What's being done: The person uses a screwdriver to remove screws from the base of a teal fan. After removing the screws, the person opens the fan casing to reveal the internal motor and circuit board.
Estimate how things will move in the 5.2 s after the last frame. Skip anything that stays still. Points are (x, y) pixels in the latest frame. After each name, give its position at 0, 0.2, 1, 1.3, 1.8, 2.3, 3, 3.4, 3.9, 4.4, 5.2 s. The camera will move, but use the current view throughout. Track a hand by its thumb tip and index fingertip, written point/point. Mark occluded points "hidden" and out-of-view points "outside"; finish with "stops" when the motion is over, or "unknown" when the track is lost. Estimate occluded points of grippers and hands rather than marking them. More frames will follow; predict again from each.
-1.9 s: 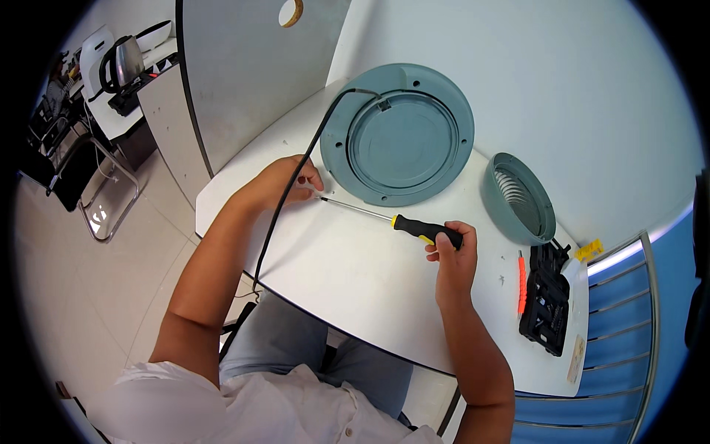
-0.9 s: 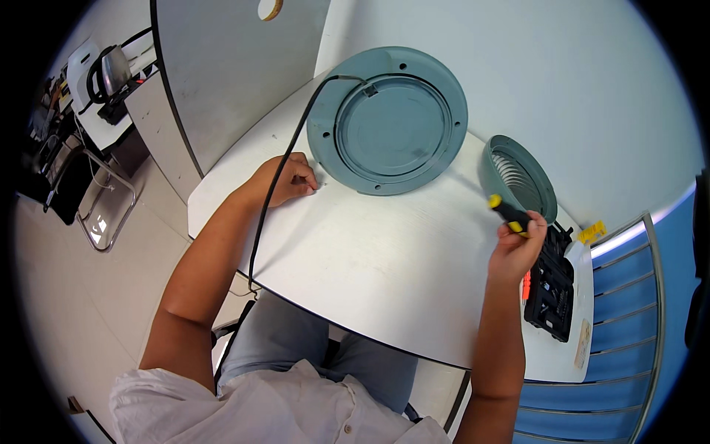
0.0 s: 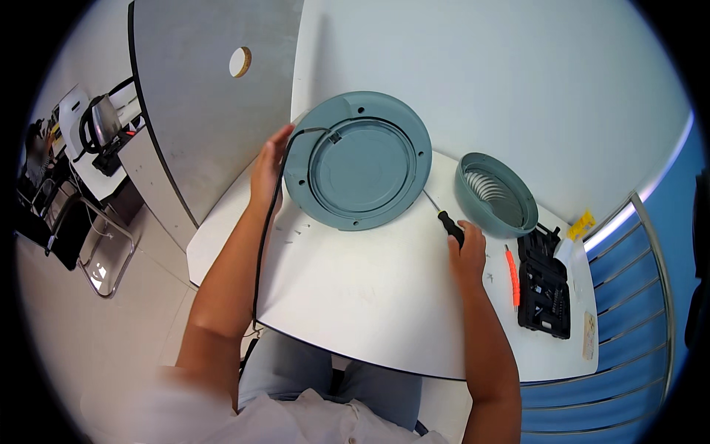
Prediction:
black and yellow screwdriver: (446, 220) (446, 223) hidden hidden hidden (401, 233) (401, 233) (401, 233) (401, 233) hidden hidden
round teal fan base cover: (357, 161) (363, 161) (366, 161) (368, 168) (399, 202) (401, 212) (408, 224) (435, 233) (420, 235) (455, 241) (386, 241)
teal fan body: hidden (337, 99) (324, 112) (332, 114) (364, 144) (366, 147) (366, 149) (369, 152) (371, 157) stops
left hand: (269, 137)/(290, 124) (284, 143)/(305, 137) (297, 144)/(316, 133) (298, 143)/(318, 132) (302, 148)/(312, 140) (304, 149)/(313, 141) (310, 155)/(316, 145) (336, 175)/(332, 154) (339, 176)/(333, 154) (343, 176)/(334, 152) (316, 171)/(322, 151)
right hand: (452, 239)/(460, 222) (452, 247)/(460, 230) (335, 134)/(341, 124) (350, 141)/(355, 137) (383, 202)/(388, 195) (402, 220)/(397, 201) (419, 213)/(439, 182) (440, 226)/(472, 202) (401, 179)/(441, 178) (483, 203)/(499, 214) (370, 226)/(382, 216)

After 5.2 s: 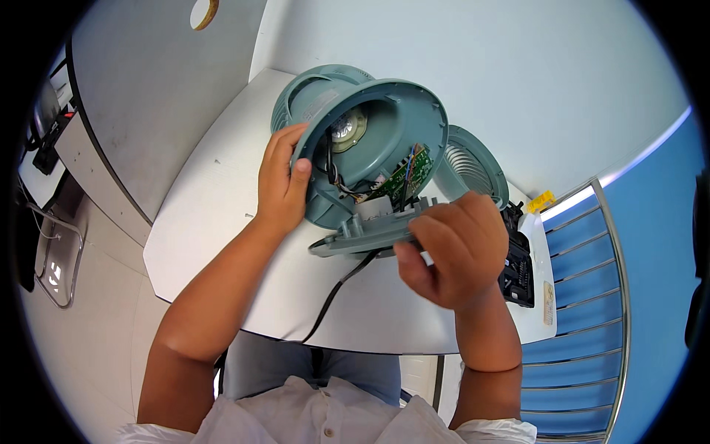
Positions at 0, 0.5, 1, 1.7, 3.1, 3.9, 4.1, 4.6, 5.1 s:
round teal fan base cover: (383, 233) (415, 233) (398, 222) (377, 198) (382, 192) (379, 197) (375, 195) (391, 200) (284, 191)
teal fan body: (361, 139) (366, 139) (364, 134) (364, 100) (363, 146) stops
left hand: (311, 158)/(310, 128) (302, 158)/(308, 124) (305, 158)/(309, 127) (295, 152)/(303, 120) (284, 198)/(282, 173) (251, 119)/(256, 110) (246, 104)/(248, 90) (370, 325)/(376, 272) (347, 257)/(281, 211)
right hand: (398, 239)/(420, 233) (429, 270)/(450, 223) (494, 211)/(467, 166) (468, 167)/(451, 176) (468, 211)/(446, 197) (464, 220)/(442, 207) (457, 221)/(435, 209) (445, 230)/(435, 228) (304, 272)/(319, 222)

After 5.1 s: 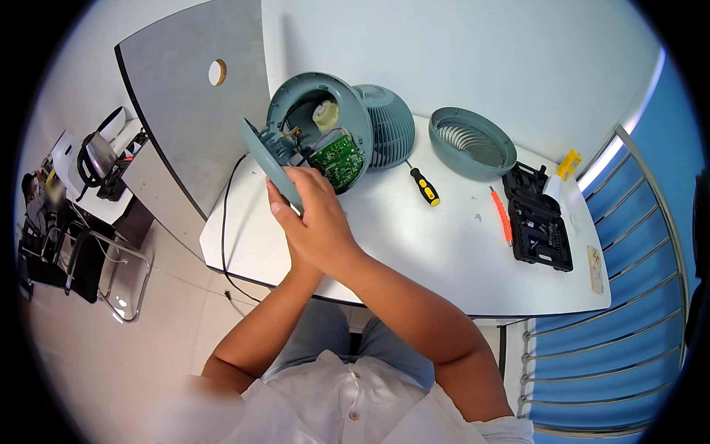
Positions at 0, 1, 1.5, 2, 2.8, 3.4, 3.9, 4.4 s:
black and yellow screwdriver: (420, 181) (420, 175) (423, 177) (427, 190) (453, 186) (456, 188) (468, 191) (487, 185)
round teal fan base cover: (272, 164) (249, 168) (238, 170) (233, 169) (239, 167) (248, 162) (241, 166) (240, 166)
left hand: (339, 216)/(281, 185) (248, 231)/(221, 190) (229, 235)/(209, 196) (221, 239)/(208, 202) (228, 224)/(219, 203) (255, 197)/(223, 174) (243, 221)/(221, 192) (248, 233)/(234, 203)
right hand: (279, 204)/(286, 173) (424, 193)/(431, 174) (429, 191)/(435, 176) (432, 208)/(440, 196) (470, 192)/(469, 184) (468, 191)/(472, 188) (479, 201)/(481, 196) (500, 197)/(493, 191)

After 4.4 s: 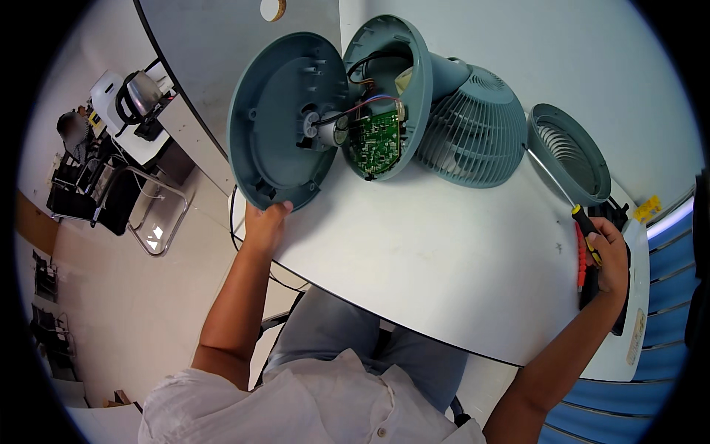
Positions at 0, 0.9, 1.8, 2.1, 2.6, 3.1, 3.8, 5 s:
black and yellow screwdriver: (579, 215) (437, 220) (437, 188) (445, 145) (428, 154) (429, 153) (421, 152) (404, 147)
round teal fan base cover: (287, 121) (274, 128) (295, 130) (296, 131) (290, 131) (287, 130) (279, 128) (276, 128)
left hand: (285, 206)/(274, 164) (269, 216)/(249, 175) (280, 203)/(256, 171) (278, 216)/(273, 183) (267, 215)/(265, 190) (267, 213)/(267, 195) (267, 211)/(264, 191) (249, 184)/(246, 150)
right hand: (591, 236)/(584, 225) (463, 245)/(462, 221) (468, 222)/(469, 185) (488, 176)/(484, 143) (470, 181)/(466, 151) (475, 183)/(466, 150) (466, 181)/(458, 149) (443, 172)/(447, 160)

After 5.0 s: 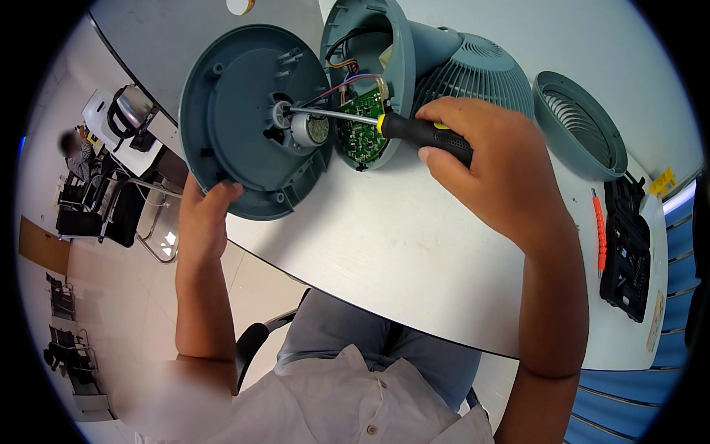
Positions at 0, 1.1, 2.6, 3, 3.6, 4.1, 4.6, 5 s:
black and yellow screwdriver: (388, 125) (396, 128) (405, 133) (408, 135) (411, 147) (416, 147) (422, 148) (431, 136)
round teal fan base cover: (255, 122) (259, 120) (268, 124) (269, 124) (274, 126) (279, 123) stops
left hand: (231, 184)/(228, 149) (244, 207)/(241, 174) (257, 217)/(256, 188) (257, 218)/(256, 190) (259, 220)/(258, 188) (264, 216)/(253, 160) (266, 214)/(251, 156) (274, 221)/(256, 161)
right hand: (437, 151)/(441, 135) (447, 155)/(443, 129) (441, 153)/(461, 142) (436, 150)/(470, 146) (428, 174)/(463, 158) (434, 171)/(465, 163) (447, 172)/(460, 159) (462, 167)/(480, 141)

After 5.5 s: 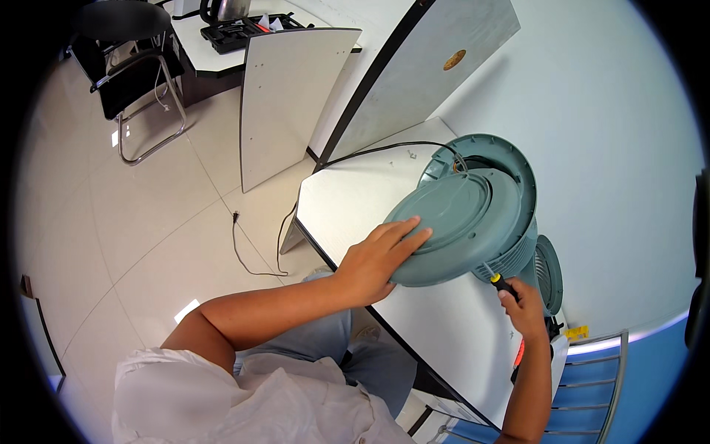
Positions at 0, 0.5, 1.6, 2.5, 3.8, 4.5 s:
black and yellow screwdriver: (498, 281) (488, 271) (468, 270) (478, 264) (484, 259) (488, 259)
round teal fan base cover: (453, 228) (433, 196) (409, 175) stops
left hand: (389, 275)/(427, 228) (372, 247)/(399, 195) (352, 231)/(367, 195) (352, 240)/(364, 219) (354, 238)/(363, 222) (353, 238)/(365, 214)
right hand: (499, 294)/(503, 291) (487, 290)/(500, 284) (471, 295)/(483, 282) (482, 285)/(486, 282) (489, 283)/(504, 280) (498, 284)/(510, 276)

